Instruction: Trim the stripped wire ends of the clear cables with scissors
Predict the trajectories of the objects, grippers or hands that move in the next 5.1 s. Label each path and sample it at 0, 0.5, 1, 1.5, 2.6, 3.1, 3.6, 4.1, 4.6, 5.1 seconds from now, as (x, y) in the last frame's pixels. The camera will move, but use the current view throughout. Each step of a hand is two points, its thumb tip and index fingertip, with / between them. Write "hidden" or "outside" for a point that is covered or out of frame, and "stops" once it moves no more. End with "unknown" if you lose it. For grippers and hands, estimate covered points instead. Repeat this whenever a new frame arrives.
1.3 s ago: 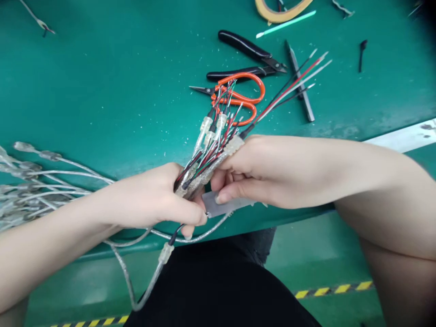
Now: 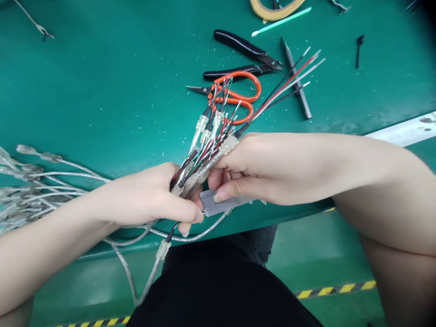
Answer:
bundle of clear cables: (190, 178) (190, 177) (189, 178) (190, 178) (128, 157) (92, 163) (47, 165) (59, 161) (89, 161) (91, 164)
orange-handled scissors: (230, 95) (230, 95) (230, 95) (230, 95) (230, 95) (229, 94) (226, 101) (211, 96) (187, 202) (203, 199)
long steel ruler: (381, 139) (378, 137) (377, 137) (379, 137) (359, 117) (361, 121) stops
left hand: (202, 218)/(188, 228) (204, 218)/(195, 223) (203, 219)/(195, 222) (203, 217)/(201, 217) (172, 167)/(165, 176) (136, 170)/(134, 177) (91, 170)/(93, 178) (97, 171)/(99, 178) (129, 173)/(117, 182) (134, 172)/(120, 183)
right hand: (219, 191)/(218, 200) (220, 190)/(218, 199) (219, 190)/(219, 201) (220, 190)/(219, 201) (210, 138)/(208, 145) (231, 98)/(236, 76) (226, 90)/(231, 77) (192, 111)/(204, 110) (141, 246)/(194, 208) (168, 230)/(203, 218)

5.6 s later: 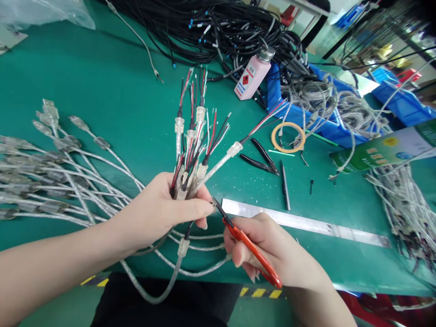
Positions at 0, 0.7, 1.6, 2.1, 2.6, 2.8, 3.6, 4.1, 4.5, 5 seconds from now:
bundle of clear cables: (187, 186) (188, 188) (190, 186) (192, 179) (190, 176) (183, 171) (170, 171) (171, 174) (163, 170) (159, 169)
orange-handled scissors: (247, 242) (248, 240) (250, 237) (283, 173) (273, 172) (269, 171) (255, 168) stops
left hand: (212, 208)/(208, 213) (215, 209)/(210, 212) (217, 208)/(212, 210) (213, 188)/(216, 187) (218, 189)/(217, 187) (211, 177)/(205, 179) (211, 180)/(202, 182) (207, 185)/(199, 189) (200, 176)/(194, 179) (197, 170)/(195, 181)
right hand: (219, 262)/(238, 262) (225, 258)/(234, 261) (229, 245)/(243, 255) (265, 168)/(265, 169) (248, 160)/(238, 162) (232, 150)/(228, 160) (203, 193)/(202, 201) (198, 198)/(205, 209) (189, 207)/(197, 211) (183, 214)/(193, 219)

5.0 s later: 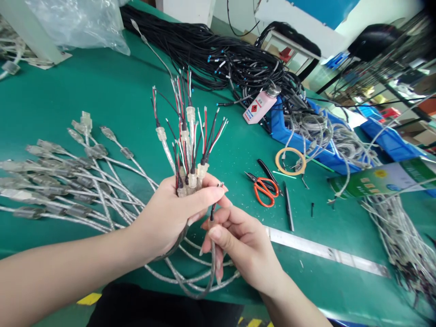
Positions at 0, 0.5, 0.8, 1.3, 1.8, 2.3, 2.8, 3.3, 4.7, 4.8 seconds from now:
bundle of clear cables: (189, 184) (189, 184) (190, 183) (189, 181) (186, 181) (185, 181) (185, 175) (195, 186) (187, 182) (187, 181)
left hand: (224, 188)/(221, 198) (222, 190)/(218, 201) (223, 187)/(222, 198) (225, 186)/(218, 192) (222, 186)/(216, 195) (220, 186)/(215, 197) (221, 176)/(222, 179) (228, 199)/(217, 199) (221, 187)/(215, 199) (221, 187)/(216, 197)
right hand: (210, 228)/(213, 234) (206, 235)/(210, 236) (208, 230)/(212, 232) (213, 222)/(218, 227) (202, 233)/(212, 237) (201, 238)/(208, 241) (221, 215)/(213, 219) (217, 220)/(215, 228) (202, 231)/(202, 242) (202, 229)/(200, 240)

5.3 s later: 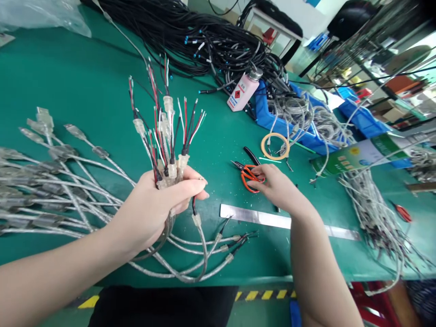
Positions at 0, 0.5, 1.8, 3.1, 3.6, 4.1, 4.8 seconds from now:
bundle of clear cables: (169, 177) (176, 181) (183, 182) (179, 179) (182, 184) (172, 181) (171, 180)
orange-handled scissors: (249, 175) (259, 201) (268, 196) (231, 205) (230, 205) (220, 212) (215, 218)
left hand: (205, 182)/(202, 188) (209, 192)/(205, 201) (213, 189)/(216, 189) (215, 189)/(211, 197) (217, 195)/(210, 197) (209, 184)/(203, 187) (207, 182)/(205, 192)
right hand: (251, 179)/(252, 174) (246, 204)/(235, 200) (251, 191)/(254, 205) (206, 206)/(205, 207) (201, 212)/(213, 211) (187, 228)/(205, 215) (182, 232)/(200, 225)

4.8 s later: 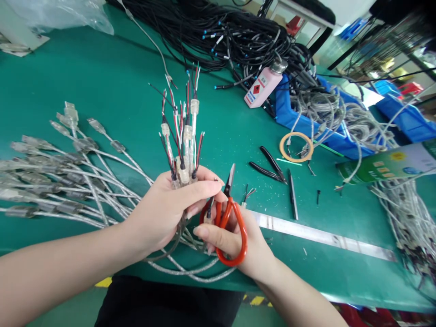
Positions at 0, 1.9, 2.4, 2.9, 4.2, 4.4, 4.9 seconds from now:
bundle of clear cables: (183, 177) (197, 181) (200, 183) (203, 186) (189, 180) (183, 175) (180, 173)
orange-handled scissors: (228, 221) (249, 169) stops
left hand: (221, 182)/(219, 192) (232, 184)/(212, 182) unknown

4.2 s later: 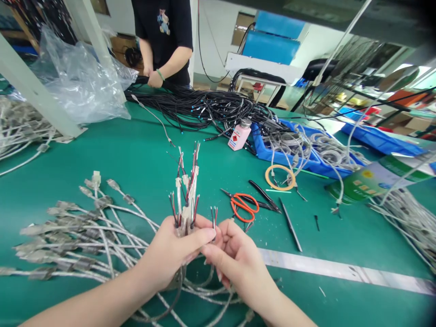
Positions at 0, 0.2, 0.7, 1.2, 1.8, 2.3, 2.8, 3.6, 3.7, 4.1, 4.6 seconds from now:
bundle of clear cables: (185, 223) (181, 219) (178, 218) (178, 218) (178, 217) (179, 217) (185, 224) (184, 224) (186, 224) (187, 227) (190, 229)
long steel ruler: (330, 270) (330, 270) (330, 270) (330, 270) (330, 270) (330, 270) (330, 270) (330, 270) (330, 270) (330, 270) (354, 275)
left hand: (217, 230)/(209, 230) (212, 227)/(203, 230) (208, 221)/(207, 226) (208, 224)/(205, 229) (208, 224)/(204, 232) (211, 223)/(208, 226) (216, 235)/(213, 242) (213, 226)/(210, 234) (213, 227)/(209, 235) (218, 238)/(210, 239) (219, 235)/(210, 245)
right hand: (201, 243)/(214, 246) (195, 250)/(210, 251) (190, 258)/(197, 253) (185, 266)/(190, 246) (184, 271)/(189, 255) (188, 262)/(197, 252) (223, 232)/(218, 228) (219, 238)/(219, 244) (221, 239)/(220, 242) (220, 236)/(221, 240) (247, 239)/(244, 247)

